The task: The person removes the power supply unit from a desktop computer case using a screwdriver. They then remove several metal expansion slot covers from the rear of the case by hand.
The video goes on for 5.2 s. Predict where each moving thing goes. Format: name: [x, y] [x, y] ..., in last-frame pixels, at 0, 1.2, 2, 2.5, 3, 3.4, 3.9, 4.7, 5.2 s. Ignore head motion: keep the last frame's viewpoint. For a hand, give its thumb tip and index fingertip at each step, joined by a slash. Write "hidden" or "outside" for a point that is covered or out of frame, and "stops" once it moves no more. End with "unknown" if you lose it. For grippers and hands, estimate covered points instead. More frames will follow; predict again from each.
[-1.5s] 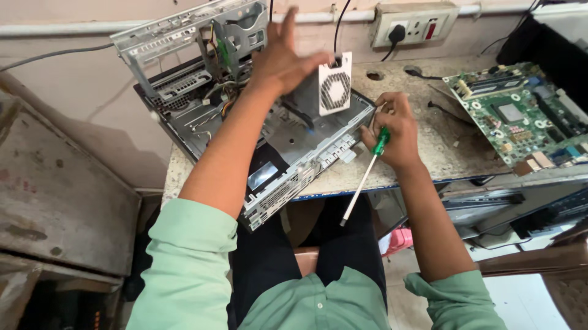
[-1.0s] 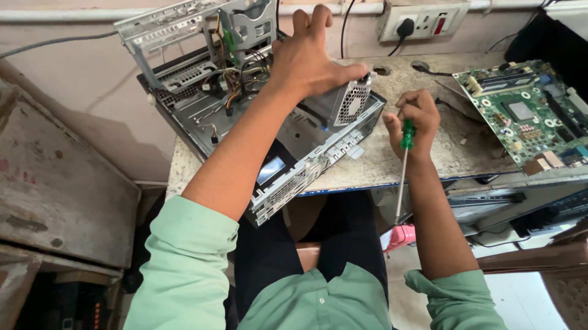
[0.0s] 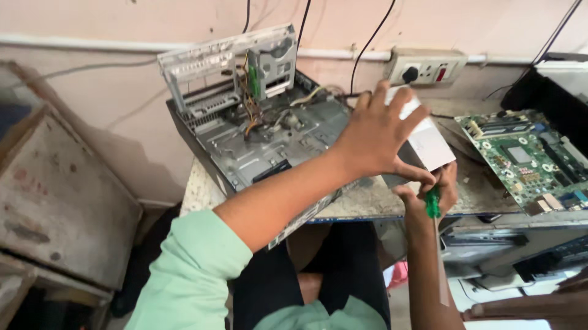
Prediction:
silver power supply unit: [418, 142] [432, 133] stops
green-handled screwdriver: [437, 234] [506, 209] [511, 210] [513, 197] [516, 194] [510, 196] [504, 192] [498, 190] [482, 191]
hinged metal drive cage: [231, 69] [231, 69] [231, 69] [231, 69] [231, 69] [231, 69] [241, 55] [246, 62] [250, 69]
left hand: [431, 179]/[426, 103] [348, 72]/[343, 54] [319, 42]/[332, 73] [319, 33]/[323, 39] [171, 19]/outside [263, 56]/[251, 45] [220, 45]/[202, 44] [230, 57]/[202, 49] [231, 75]/[208, 61]
right hand: [390, 191]/[426, 166] [457, 161]/[449, 152] [465, 159]/[455, 146] [468, 158]/[453, 143] [473, 157]/[457, 144] [472, 158]/[458, 140] [472, 157]/[463, 141] [468, 155]/[460, 144] [462, 159]/[455, 158]

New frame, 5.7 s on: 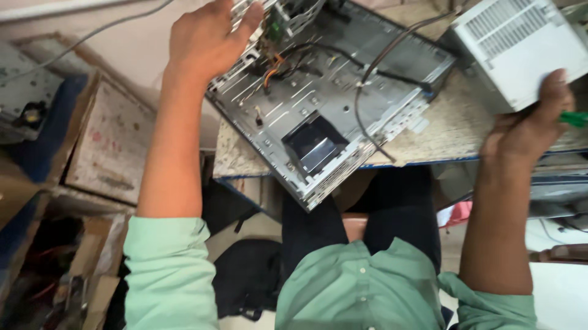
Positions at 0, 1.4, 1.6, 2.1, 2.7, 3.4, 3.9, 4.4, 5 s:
silver power supply unit: [519, 50] [494, 61] [495, 60] [511, 58] [521, 53] stops
green-handled screwdriver: [577, 119] [526, 118] [518, 111] [517, 102] [379, 129] [308, 125] [311, 127] outside [364, 31]
hinged metal drive cage: [271, 16] [270, 43] [277, 35] [284, 33] [287, 30] outside [243, 1] [250, 0] [248, 5]
left hand: [260, 10]/[232, 10] [213, 86]/[200, 68] [250, 82]/[239, 84] [260, 77]/[246, 75] [268, 76]/[257, 79] outside/[207, 1] outside [214, 33]/[199, 20] [215, 37]/[207, 41]
right hand: [563, 76]/[549, 72] [509, 78]/[515, 100] [510, 80]/[517, 105] [528, 75]/[534, 96] [347, 75]/[366, 85] [331, 123]/[340, 118] [332, 122]/[353, 116] [392, 36]/[409, 0] [375, 40]/[376, 29]

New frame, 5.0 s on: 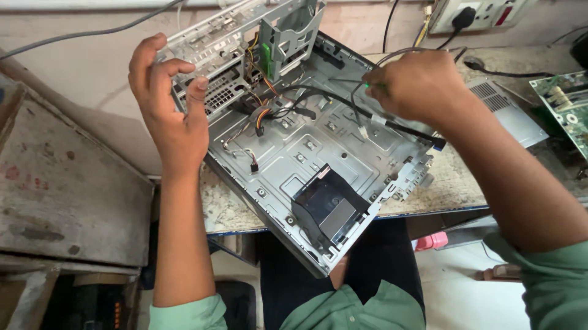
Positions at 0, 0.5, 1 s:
green-handled screwdriver: [358, 82] [346, 88] [333, 76]
right hand: [370, 93]/[368, 81] [359, 97]/[352, 83] [337, 85]/[332, 72]

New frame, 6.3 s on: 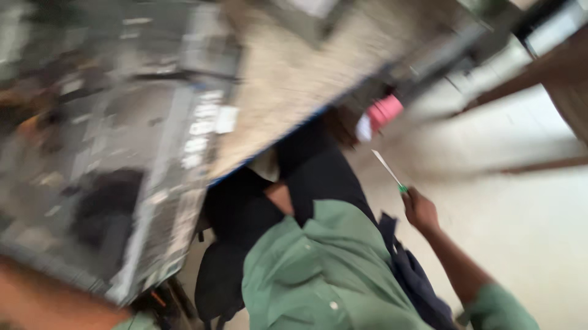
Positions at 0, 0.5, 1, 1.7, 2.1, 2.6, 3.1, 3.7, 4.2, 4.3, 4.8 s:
green-handled screwdriver: [393, 176] [358, 142] [164, 81] [9, 60] outside outside outside outside outside outside outside
open desktop computer case: hidden [75, 127] [78, 126] [79, 136] [66, 137] [15, 145] [52, 117] [66, 91] [36, 120] [30, 120] [27, 118]
hinged metal drive cage: hidden outside [9, 25] [26, 54] [28, 61] outside outside outside outside outside outside
right hand: [401, 191]/[403, 189] [342, 157]/[346, 150] [132, 90]/[157, 86] [76, 102]/[115, 84] [67, 93]/[108, 83] outside outside outside outside outside outside

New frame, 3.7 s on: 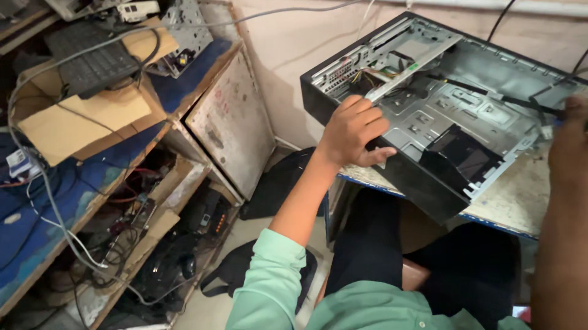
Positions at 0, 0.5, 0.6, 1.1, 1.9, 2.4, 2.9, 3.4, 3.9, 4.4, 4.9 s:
green-handled screwdriver: outside outside outside outside outside outside outside outside [575, 112] [558, 110] [570, 131]
open desktop computer case: [436, 110] [419, 109] [415, 106] [410, 103] [417, 107] [410, 109] [405, 109] [405, 110] [413, 112] [427, 111] [412, 110]
hinged metal drive cage: [390, 62] [384, 67] [384, 65] [376, 68] [384, 64] [380, 70] [367, 68] [367, 72] [365, 73] [381, 66] [381, 69]
left hand: [401, 154]/[379, 129] [407, 173]/[376, 142] [405, 172]/[369, 143] [400, 164]/[365, 142] [404, 112]/[395, 108] [559, 127]/[550, 103] [475, 97]/[484, 56] [526, 60]/[564, 1] [541, 28]/[518, 35] [388, 125]/[375, 131] [377, 129]/[361, 138]
right hand: [569, 102]/[560, 104] outside [587, 111]/outside [570, 109]/[577, 127] [567, 108]/[568, 116] outside outside [572, 110]/[573, 119] [562, 115]/[570, 118] [545, 122]/[553, 128] [550, 127]/[553, 118]

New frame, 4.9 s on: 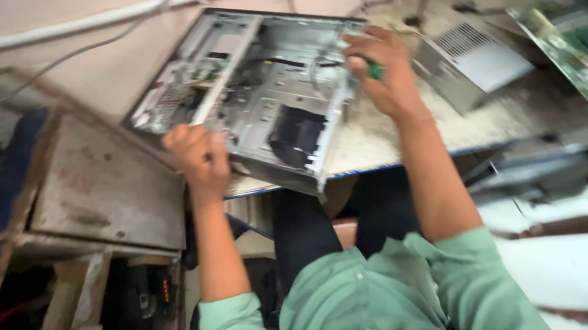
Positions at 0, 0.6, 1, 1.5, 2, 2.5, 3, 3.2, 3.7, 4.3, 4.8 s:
green-handled screwdriver: [366, 62] [328, 96] [309, 54] [422, 135] [407, 99] [412, 121] stops
open desktop computer case: [253, 96] [260, 92] [264, 87] [270, 85] stops
hinged metal drive cage: [202, 72] [224, 55] [237, 40] [236, 39] [236, 40] [234, 46] stops
left hand: [221, 134]/[216, 148] [212, 131]/[198, 132] [194, 103]/[192, 108] [198, 105]/[191, 111] [205, 90]/[192, 107] [359, 80]/[345, 98] [343, 79]/[322, 104] [345, 69]/[322, 104] [342, 43]/[339, 86] [352, 46]/[340, 92] [348, 51]/[330, 99]
right hand: [351, 65]/[351, 57] [346, 92]/[349, 86] [321, 80]/[344, 87] [388, 97]/[394, 101] [393, 98]/[412, 81] [391, 37]/[351, 45] [371, 53]/[353, 69] [378, 55]/[362, 61] [345, 108]/[345, 86] [335, 124]/[346, 89] [326, 112]/[349, 89]

